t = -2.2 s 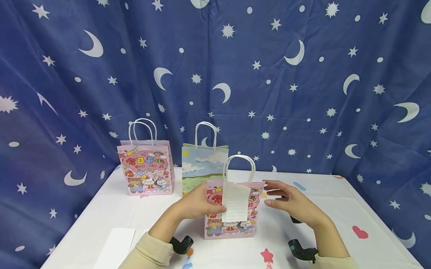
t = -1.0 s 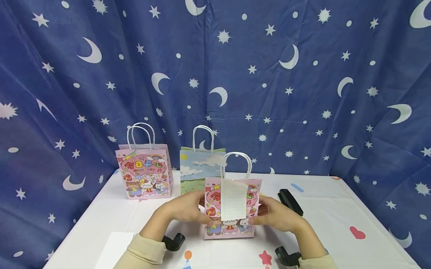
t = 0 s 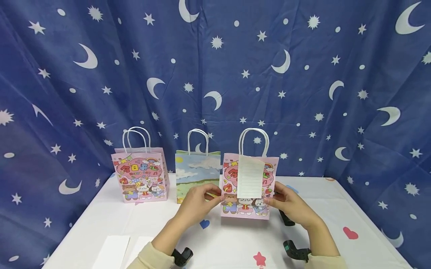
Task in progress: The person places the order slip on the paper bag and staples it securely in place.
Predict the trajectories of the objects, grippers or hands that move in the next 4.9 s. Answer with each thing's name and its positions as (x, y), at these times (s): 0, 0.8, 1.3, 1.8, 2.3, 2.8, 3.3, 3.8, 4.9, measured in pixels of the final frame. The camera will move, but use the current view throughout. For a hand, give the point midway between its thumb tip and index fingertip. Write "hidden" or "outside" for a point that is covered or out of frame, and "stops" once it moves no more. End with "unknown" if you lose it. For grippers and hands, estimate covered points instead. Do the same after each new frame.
pink cartoon paper bag with stapled slip: (248, 187) (251, 178) stops
landscape print paper bag: (198, 177) (198, 177) (198, 177) (198, 177) (198, 177) (198, 177) (198, 177) (198, 177) (201, 186)
left hand: (223, 195) (229, 187) (228, 188) (229, 192) (224, 196) (198, 185) (181, 179) stops
right hand: (262, 191) (265, 181) (265, 183) (266, 184) (270, 181) (272, 175) (241, 184) (218, 186) (222, 184)

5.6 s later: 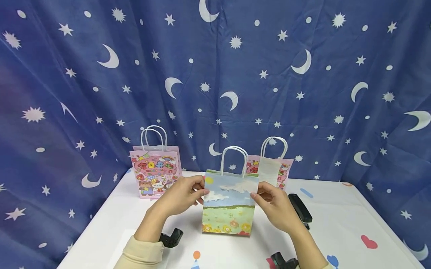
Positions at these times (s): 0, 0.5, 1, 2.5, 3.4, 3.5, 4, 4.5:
landscape print paper bag: (230, 204) (234, 209) (233, 209) (232, 213) stops
left hand: (206, 194) (211, 200) (213, 184) (215, 191) (215, 191) (216, 189) (202, 198) (175, 227)
right hand: (251, 196) (258, 203) (257, 185) (251, 191) (250, 192) (250, 193) (254, 196) (253, 196)

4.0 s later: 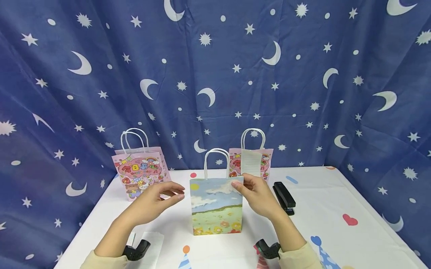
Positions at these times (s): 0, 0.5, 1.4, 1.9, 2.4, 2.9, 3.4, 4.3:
white order slip: (150, 250) (150, 250) (150, 250) (152, 247) (166, 234) (185, 211) (197, 205) (213, 200)
left hand: (184, 194) (162, 225) (148, 239) (148, 236) (162, 216) (179, 196) (190, 188) (209, 182)

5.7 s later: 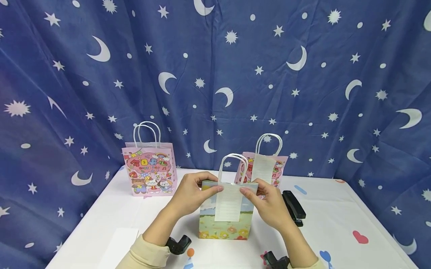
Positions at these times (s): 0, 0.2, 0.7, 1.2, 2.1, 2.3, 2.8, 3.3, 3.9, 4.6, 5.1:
black stapler: (294, 207) (294, 207) (294, 207) (294, 207) (293, 208) (291, 207) (289, 207) (296, 188) (289, 169) (279, 176) (261, 182)
right hand: (243, 192) (243, 192) (262, 182) (283, 180) (294, 196) (293, 197) (289, 200) (297, 182) (291, 166) (275, 177) (258, 184)

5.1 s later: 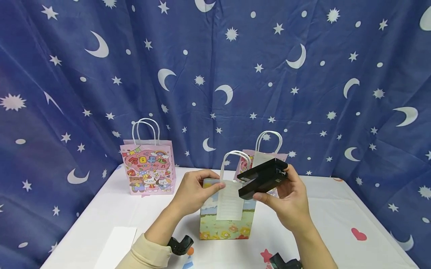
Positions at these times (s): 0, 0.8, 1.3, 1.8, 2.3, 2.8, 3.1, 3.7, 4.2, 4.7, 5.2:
black stapler: (263, 179) (245, 182) (242, 181) stops
left hand: (223, 185) (226, 186) (226, 186) (226, 186) (227, 185) (233, 194) stops
right hand: (259, 181) (242, 185) (244, 178) (236, 187) (236, 187) (236, 188) (236, 189) (235, 197) (232, 193) stops

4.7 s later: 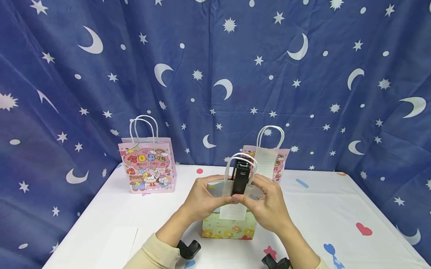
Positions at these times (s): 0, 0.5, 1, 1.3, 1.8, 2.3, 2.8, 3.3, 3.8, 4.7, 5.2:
black stapler: (240, 179) (240, 179) (239, 178) (239, 180) (239, 179) (238, 182) (240, 180) (240, 179) (249, 174) (283, 160) (290, 154)
left hand: (236, 190) (236, 189) (235, 189) (235, 190) (233, 189) (229, 182) (229, 182) (228, 181) (228, 183) stops
right hand: (232, 187) (233, 190) (232, 187) (233, 187) (232, 188) (232, 190) (234, 189) (236, 185) (245, 178) (275, 164) (288, 156)

